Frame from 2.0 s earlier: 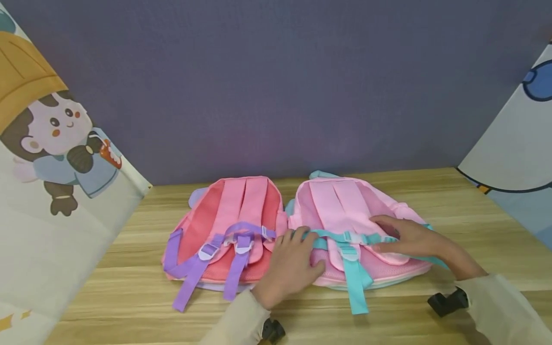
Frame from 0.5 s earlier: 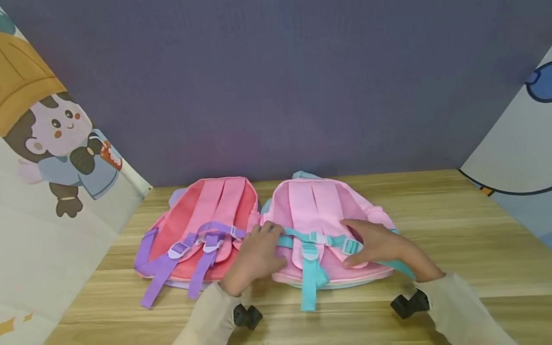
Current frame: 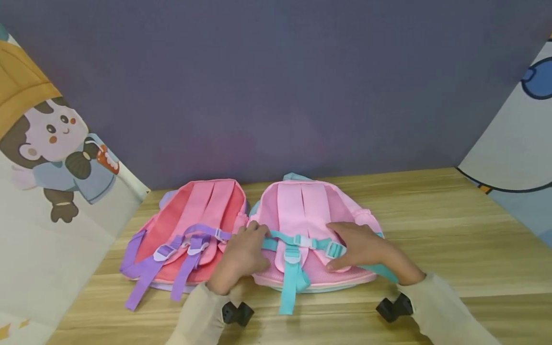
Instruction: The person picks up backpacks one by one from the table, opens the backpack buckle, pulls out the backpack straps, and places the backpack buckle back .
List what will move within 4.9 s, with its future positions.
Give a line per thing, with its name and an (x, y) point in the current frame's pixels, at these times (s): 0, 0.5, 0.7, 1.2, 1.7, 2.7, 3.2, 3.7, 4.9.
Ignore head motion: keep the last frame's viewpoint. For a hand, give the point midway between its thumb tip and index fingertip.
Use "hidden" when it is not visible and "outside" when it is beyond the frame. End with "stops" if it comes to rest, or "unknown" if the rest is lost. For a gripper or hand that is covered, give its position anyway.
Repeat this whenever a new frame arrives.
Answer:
left hand: (268, 253) (269, 251) (275, 245) (294, 235) (295, 240) (303, 245) stops
right hand: (330, 247) (329, 247) (328, 244) (308, 239) (309, 247) stops

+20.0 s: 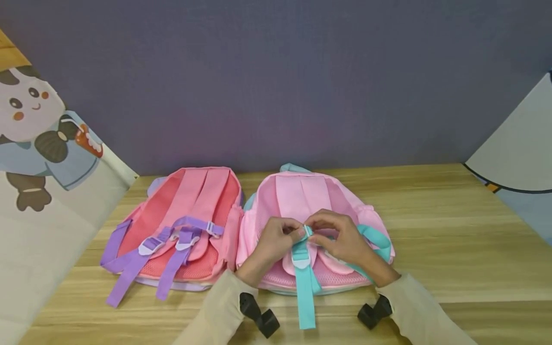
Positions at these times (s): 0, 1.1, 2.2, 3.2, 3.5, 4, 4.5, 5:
left hand: (307, 233) (309, 234) (314, 236) (316, 240) (315, 239) (314, 238) stops
right hand: (308, 234) (311, 233) (315, 234) (320, 240) (319, 240) (320, 239) (320, 236) (312, 233)

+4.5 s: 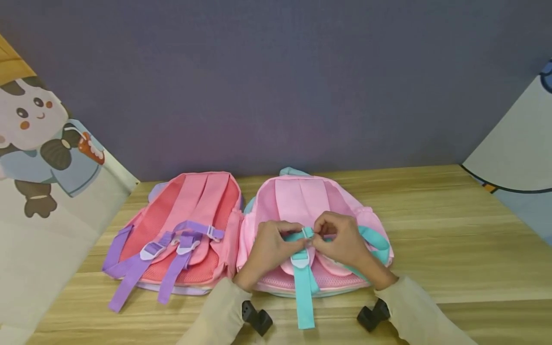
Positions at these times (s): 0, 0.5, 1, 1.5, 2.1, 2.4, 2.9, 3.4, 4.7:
left hand: (311, 238) (309, 238) (307, 241) (306, 239) (300, 238) (299, 238) (302, 237) (303, 235) (306, 232)
right hand: (319, 238) (311, 235) (313, 240) (313, 235) (308, 237) (308, 236) (306, 238) (309, 235) (312, 235)

